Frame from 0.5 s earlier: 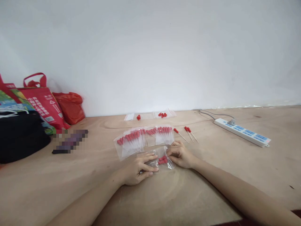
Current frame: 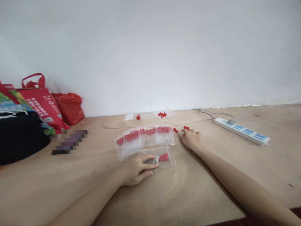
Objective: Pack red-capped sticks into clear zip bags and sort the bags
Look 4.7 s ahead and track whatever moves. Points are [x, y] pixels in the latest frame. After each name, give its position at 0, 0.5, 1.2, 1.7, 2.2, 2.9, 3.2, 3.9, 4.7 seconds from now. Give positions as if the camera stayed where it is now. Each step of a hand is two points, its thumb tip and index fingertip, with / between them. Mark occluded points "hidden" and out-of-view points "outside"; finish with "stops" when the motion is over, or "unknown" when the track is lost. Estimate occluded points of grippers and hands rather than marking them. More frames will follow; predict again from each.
red-capped stick: [178, 133] [181, 134] [176, 141] [169, 147] [160, 154] hidden hidden hidden hidden
red-capped stick: [186, 129] [186, 129] [186, 129] [186, 129] [186, 129] [187, 131] [184, 137] [178, 138] [166, 148]
right hand: [182, 135]/[181, 132] [179, 137]/[185, 123] [175, 137]/[177, 132] [172, 148]/[168, 141] [169, 150]/[165, 144] [188, 134]/[189, 131] [185, 140]/[186, 133] [177, 136]/[180, 129] [170, 148]/[170, 146]

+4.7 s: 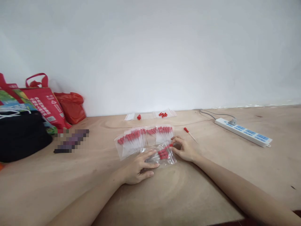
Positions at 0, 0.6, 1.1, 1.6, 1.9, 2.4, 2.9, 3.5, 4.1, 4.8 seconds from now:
red-capped stick: [167, 148] [158, 151] hidden hidden hidden hidden hidden hidden hidden hidden
red-capped stick: [190, 134] [190, 134] [190, 134] [188, 132] [187, 131] [180, 138] [176, 141] [174, 142] [164, 151] hidden
right hand: [171, 148]/[171, 147] [166, 146]/[166, 149] [167, 147]/[168, 149] [187, 132]/[187, 129] [188, 132]/[189, 126] [178, 137]/[184, 127] [174, 139]/[177, 131] [174, 140]/[175, 136] [167, 153]/[167, 145] [168, 154]/[166, 142]

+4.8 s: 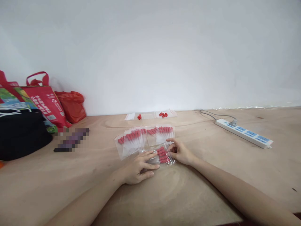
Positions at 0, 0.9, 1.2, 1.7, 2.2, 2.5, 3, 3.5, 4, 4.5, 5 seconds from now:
clear zip bag of red-capped sticks: [159, 155] [159, 157] [158, 156] [151, 143] [154, 140] stops
clear zip bag of red-capped sticks: [166, 134] [166, 134] [166, 134] [166, 134] [171, 132] stops
left hand: [152, 175]/[161, 168] [148, 151]/[151, 142] [142, 147]/[145, 143] [147, 147]/[150, 141] [151, 149]/[156, 141] [150, 153]/[153, 146] [151, 151]/[153, 145] [148, 148]/[153, 146] [146, 147]/[150, 146] stops
right hand: [168, 154]/[166, 142] [166, 145]/[168, 144] [166, 143]/[168, 144] [163, 141]/[163, 141] [172, 141]/[168, 136] [168, 144]/[163, 142] [164, 144]/[166, 147] [166, 144]/[167, 147] [166, 144]/[166, 146] [153, 145]/[152, 146] [155, 145]/[156, 146]

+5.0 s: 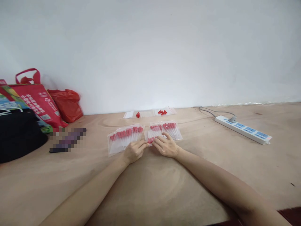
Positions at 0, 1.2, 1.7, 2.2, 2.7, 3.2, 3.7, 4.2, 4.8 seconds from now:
clear zip bag of red-capped sticks: [153, 137] [162, 133] [184, 130] stops
clear zip bag of red-capped sticks: [154, 129] [154, 129] [156, 130] [161, 127] [152, 133] [154, 136] [154, 140] [151, 139] [151, 139]
left hand: [146, 146]/[149, 147] [146, 145]/[148, 140] [162, 128]/[159, 130] [159, 123]/[159, 123] [146, 126]/[142, 130] [149, 138]/[150, 134] [147, 146]/[150, 143] [144, 148]/[146, 150] [154, 148]/[155, 148]
right hand: [154, 144]/[154, 145] [173, 138]/[171, 140] [195, 136]/[192, 137] [189, 135]/[193, 138] [152, 135]/[152, 132] [160, 134]/[155, 133] [163, 146]/[161, 146] [162, 147]/[161, 147] [158, 147]/[159, 148]

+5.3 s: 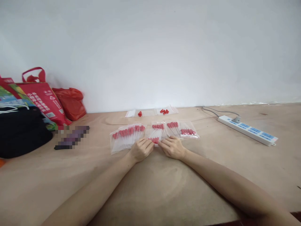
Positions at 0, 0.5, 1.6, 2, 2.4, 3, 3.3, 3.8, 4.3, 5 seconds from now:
clear zip bag of red-capped sticks: [154, 137] [156, 136] [186, 129] stops
clear zip bag of red-capped sticks: [158, 128] [158, 128] [158, 130] [154, 141] [154, 143] [155, 134] [156, 139] stops
left hand: [154, 145]/[154, 147] [147, 144]/[147, 145] [162, 139]/[163, 131] [156, 156]/[158, 145] [155, 158]/[158, 146] [148, 148]/[147, 141] [149, 148]/[151, 145] [148, 147]/[148, 149] [156, 147]/[156, 148] [152, 145]/[151, 148]
right hand: [161, 146]/[159, 145] [170, 141]/[166, 141] [192, 132]/[187, 129] [171, 135]/[170, 135] unknown

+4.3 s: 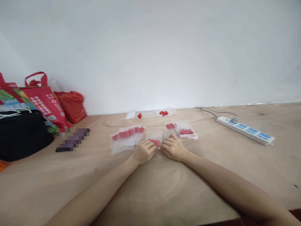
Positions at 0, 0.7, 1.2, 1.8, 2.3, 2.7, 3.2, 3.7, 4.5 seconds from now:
clear zip bag of red-capped sticks: [154, 140] [155, 138] [156, 137] [152, 132] [151, 129] stops
clear zip bag of red-capped sticks: [171, 129] [171, 129] [171, 129] [172, 130] [174, 137] [175, 143] [163, 148] [154, 151] [157, 147]
left hand: [155, 149]/[156, 150] [152, 147]/[151, 149] [151, 149]/[147, 149] [154, 139]/[156, 138] [153, 133]/[157, 132] [165, 136]/[161, 141] [155, 145]/[156, 142] [150, 165]/[150, 155] [148, 159]/[151, 157]
right hand: [162, 147]/[163, 149] [165, 144]/[163, 146] [167, 143]/[167, 142] [174, 139]/[174, 143] unknown

